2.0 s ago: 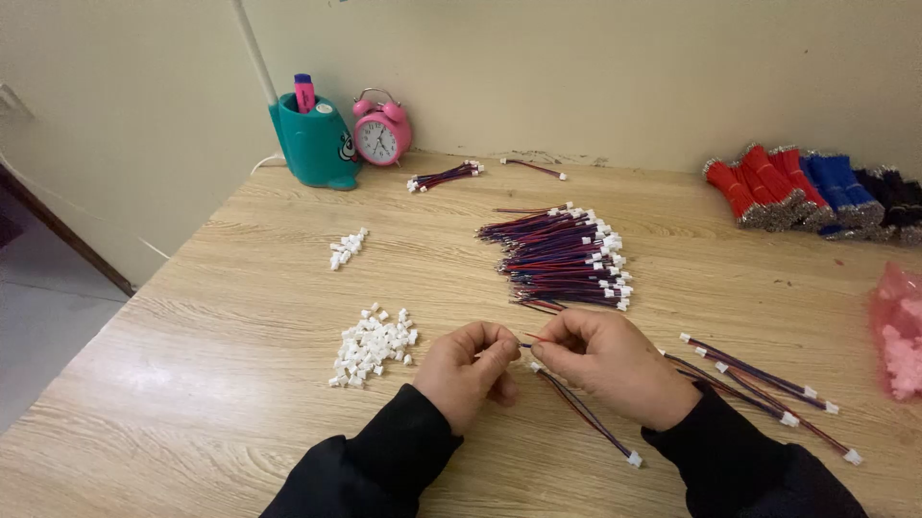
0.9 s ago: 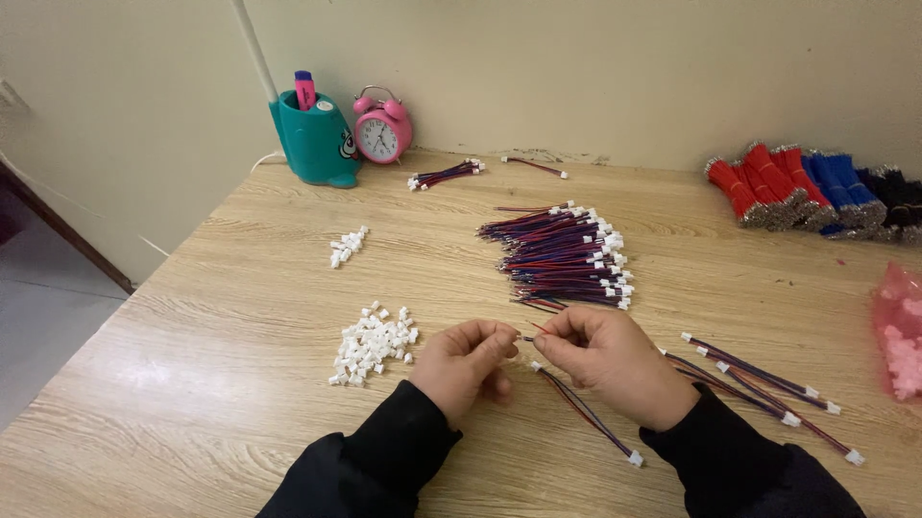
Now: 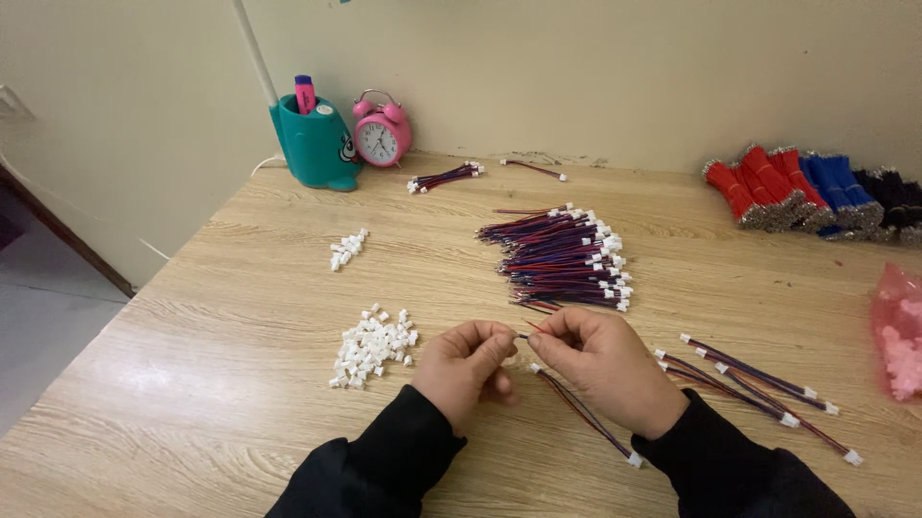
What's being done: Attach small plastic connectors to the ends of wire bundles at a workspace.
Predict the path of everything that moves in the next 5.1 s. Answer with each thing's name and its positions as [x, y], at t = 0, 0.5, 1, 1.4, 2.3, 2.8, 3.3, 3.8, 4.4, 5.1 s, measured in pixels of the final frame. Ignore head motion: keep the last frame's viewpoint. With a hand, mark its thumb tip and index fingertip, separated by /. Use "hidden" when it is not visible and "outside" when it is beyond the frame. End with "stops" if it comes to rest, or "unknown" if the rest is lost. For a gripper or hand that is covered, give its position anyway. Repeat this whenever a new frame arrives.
red, blue and black wire bundle: [542, 335] [540, 337] [536, 373] [508, 385] [520, 316] stops
small white plastic connector: hidden hidden hidden hidden [473, 303] [492, 310] [497, 315] [502, 319] [506, 320] [511, 318]
left hand: [509, 337]/[511, 340] [513, 337]/[512, 344] [392, 307]/[392, 295] [432, 357]/[425, 337] [477, 310]/[473, 294] [493, 311]/[495, 300] [496, 321]/[496, 307] [500, 324]/[500, 310] stops
right hand: [533, 339]/[536, 351] [533, 341]/[535, 354] [529, 376]/[533, 382] [507, 386]/[511, 386] [525, 322]/[516, 323] [527, 321]/[524, 326] [530, 319]/[527, 322] [529, 323]/[528, 326] [524, 322]/[523, 328] [520, 326]/[523, 330]

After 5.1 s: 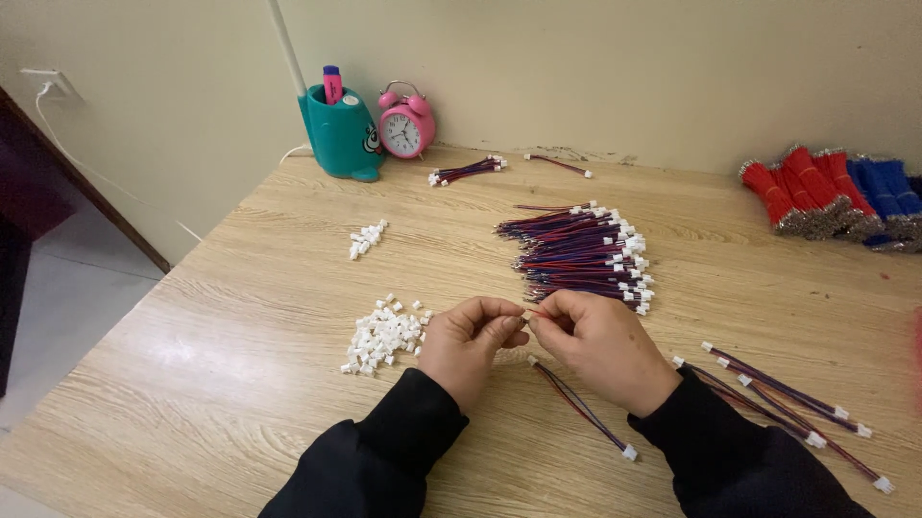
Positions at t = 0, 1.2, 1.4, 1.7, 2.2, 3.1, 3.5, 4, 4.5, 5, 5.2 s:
right hand: [532, 325]/[536, 329] [534, 325]/[530, 328] [536, 322]/[533, 328] [534, 323]/[531, 323] [535, 323]/[531, 326] [547, 294]/[534, 291] [547, 295]/[539, 293] [542, 325]/[537, 334] [529, 321]/[515, 313] [522, 328]/[526, 326] [532, 320]/[534, 327]

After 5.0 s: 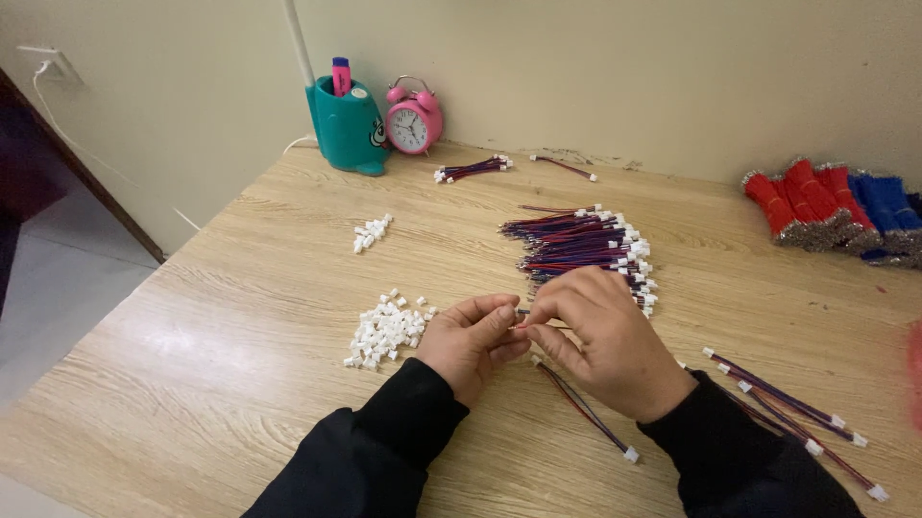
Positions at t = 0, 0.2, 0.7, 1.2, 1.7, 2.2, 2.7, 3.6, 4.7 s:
red, blue and black wire bundle: [536, 321] [533, 317] [536, 319] [536, 321] [580, 361] [659, 377] [609, 401] stops
small white plastic connector: [517, 311] [518, 313] [521, 316] [526, 317] [539, 332] [602, 330] [592, 346] [557, 399] [557, 399]
red, blue and black wire bundle: hidden hidden hidden hidden [590, 318] [590, 318] [612, 240] [602, 267] [589, 297]
left hand: [510, 310]/[513, 302] [510, 312]/[515, 304] [514, 314]/[518, 307] [518, 318]/[520, 310] [539, 327]/[542, 316] [600, 318]/[600, 325] [597, 254]/[604, 247] [574, 279]/[579, 267] [521, 311]/[527, 318]
right hand: [530, 328]/[533, 325] [539, 320]/[541, 326] [544, 313]/[549, 326] [539, 317]/[544, 324] [547, 332]/[554, 327] [587, 316]/[590, 304] [641, 383]/[641, 366] [641, 277]/[633, 251] [646, 286]/[633, 284]

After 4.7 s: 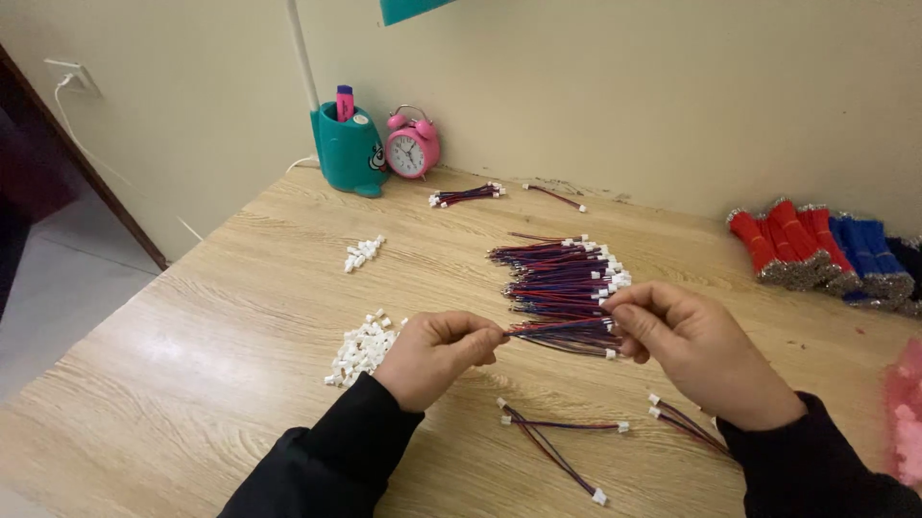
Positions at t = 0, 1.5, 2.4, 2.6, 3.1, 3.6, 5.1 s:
red, blue and black wire bundle: [559, 325] [545, 343] [536, 347] [535, 351] [536, 350] [537, 347] [531, 367]
left hand: [497, 335]/[503, 342] [512, 342]/[517, 347] [512, 336]/[515, 341] [518, 343]/[515, 353] [518, 342]/[518, 350] [518, 347]/[519, 348] [413, 320]/[401, 316]
right hand: [620, 316]/[608, 314] [552, 346]/[555, 366] [545, 348]/[550, 370] [544, 355]/[547, 378] [534, 355]/[534, 367] [543, 348]/[544, 363] [533, 363]/[539, 380]

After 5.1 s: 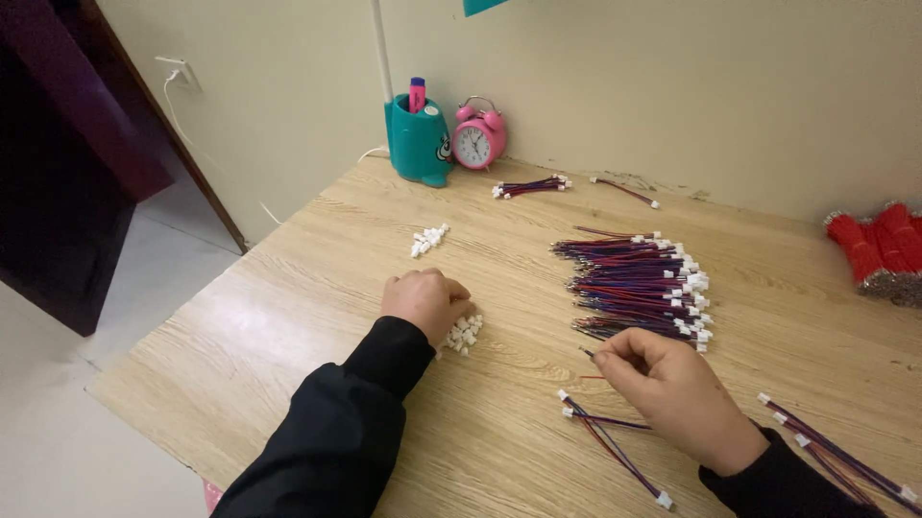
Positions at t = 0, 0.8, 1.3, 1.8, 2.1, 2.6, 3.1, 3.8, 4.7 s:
small white plastic connector: hidden [567, 336] [580, 355] [582, 359] [581, 359] [578, 355] [579, 357] stops
left hand: [475, 307]/[464, 302] [567, 345]/[560, 333] [573, 356]/[574, 346] [577, 362]/[581, 356] [579, 358]/[580, 361] [569, 351]/[576, 345] [572, 356]/[580, 347] [576, 360]/[583, 355] [575, 362]/[579, 356]

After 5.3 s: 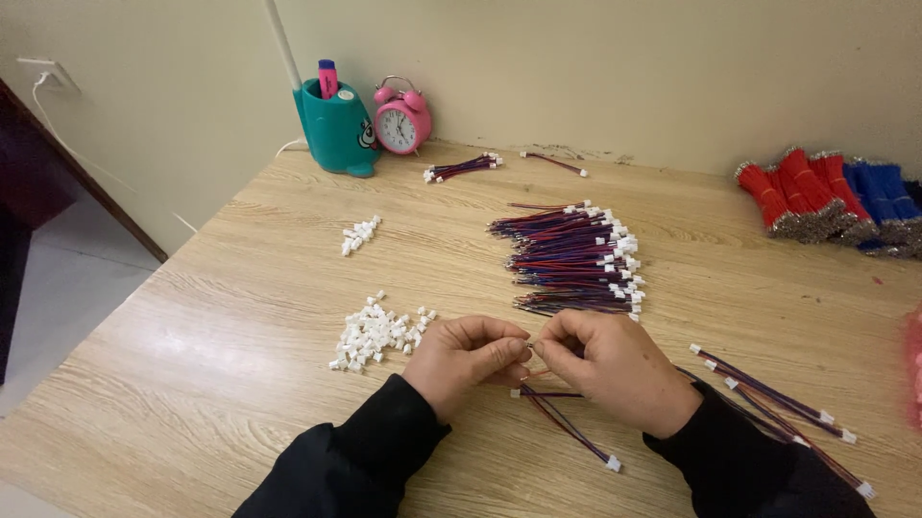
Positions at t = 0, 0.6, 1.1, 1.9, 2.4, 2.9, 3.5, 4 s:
red, blue and black wire bundle: [537, 347] [536, 345] [537, 346] [550, 332] [541, 343] stops
small white plastic connector: [526, 344] [523, 340] [525, 342] [510, 325] [518, 335] [520, 337] [521, 340] [525, 343]
left hand: [521, 346]/[525, 340] [514, 341]/[520, 335] [518, 343]/[522, 337] [506, 326]/[510, 316] [512, 333]/[518, 327] [512, 335]/[519, 331] [514, 336]/[521, 331] [520, 341]/[521, 336]
right hand: [540, 346]/[544, 359] [535, 340]/[538, 356] [537, 342]/[542, 356] [556, 338]/[554, 344] [546, 342]/[544, 346] [543, 347]/[543, 352] stops

